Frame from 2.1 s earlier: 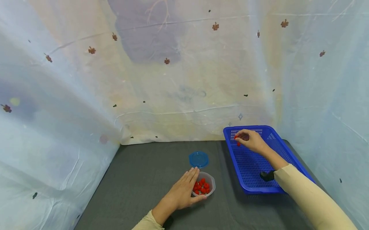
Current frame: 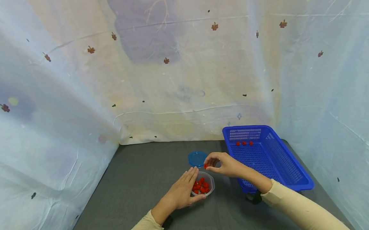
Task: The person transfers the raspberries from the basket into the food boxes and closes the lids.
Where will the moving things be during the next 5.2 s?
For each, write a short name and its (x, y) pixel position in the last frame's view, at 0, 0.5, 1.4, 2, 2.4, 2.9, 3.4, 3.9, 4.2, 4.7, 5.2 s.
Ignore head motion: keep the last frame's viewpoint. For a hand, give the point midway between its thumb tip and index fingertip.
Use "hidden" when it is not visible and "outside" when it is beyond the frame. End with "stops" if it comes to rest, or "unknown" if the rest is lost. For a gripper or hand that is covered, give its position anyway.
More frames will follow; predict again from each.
right hand: (203, 169) (202, 169) (218, 150) (236, 139) (245, 137) (250, 139) (251, 141) (250, 144) (250, 145) (251, 149) (247, 144)

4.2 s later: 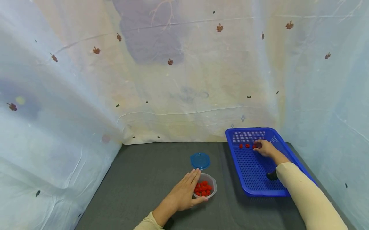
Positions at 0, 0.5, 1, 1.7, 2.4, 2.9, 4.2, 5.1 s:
red raspberry: (255, 146) (255, 148) (252, 145) (243, 139) (229, 145) (220, 154) hidden hidden
right hand: (253, 147) (254, 151) (250, 147) (241, 141) (227, 146) (219, 156) (205, 171) (219, 153)

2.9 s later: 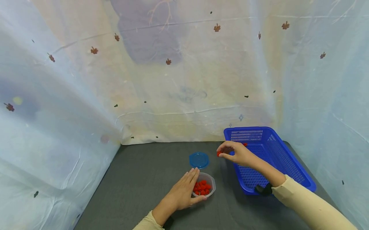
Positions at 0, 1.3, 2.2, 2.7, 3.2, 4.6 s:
right hand: (217, 155) (203, 170) (218, 152) (226, 146) (236, 141) (244, 144)

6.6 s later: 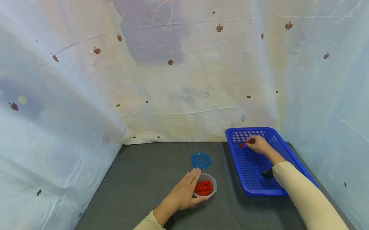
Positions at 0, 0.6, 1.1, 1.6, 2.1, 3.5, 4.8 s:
red raspberry: (247, 144) (240, 142) (231, 141) (219, 149) (210, 161) hidden hidden
right hand: (245, 145) (238, 142) (229, 143) (217, 151) (208, 164) (209, 165) (234, 141)

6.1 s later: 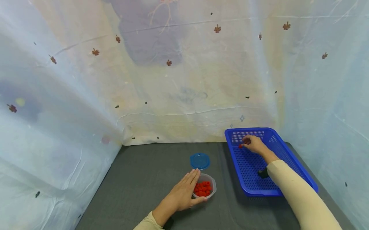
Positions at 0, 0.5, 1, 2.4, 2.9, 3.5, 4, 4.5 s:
red raspberry: (240, 146) (241, 147) (241, 148) (240, 143) (230, 146) (218, 157) (209, 168) (206, 178)
right hand: (241, 143) (238, 147) (240, 150) (238, 144) (229, 147) (216, 159) (208, 170) (203, 179)

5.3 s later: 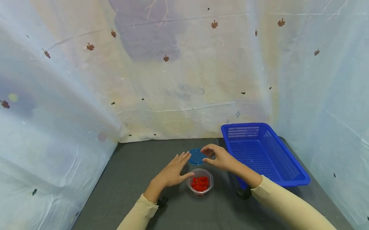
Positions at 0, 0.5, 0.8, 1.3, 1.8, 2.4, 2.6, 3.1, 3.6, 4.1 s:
left hand: (190, 165) (186, 159) (187, 157) (187, 156) (188, 157) (189, 158) (189, 158) (190, 157) (189, 155) (186, 151)
right hand: (200, 157) (198, 149) (198, 149) (199, 152) (201, 156) (202, 157) (202, 158) (202, 158) (202, 156) (201, 150)

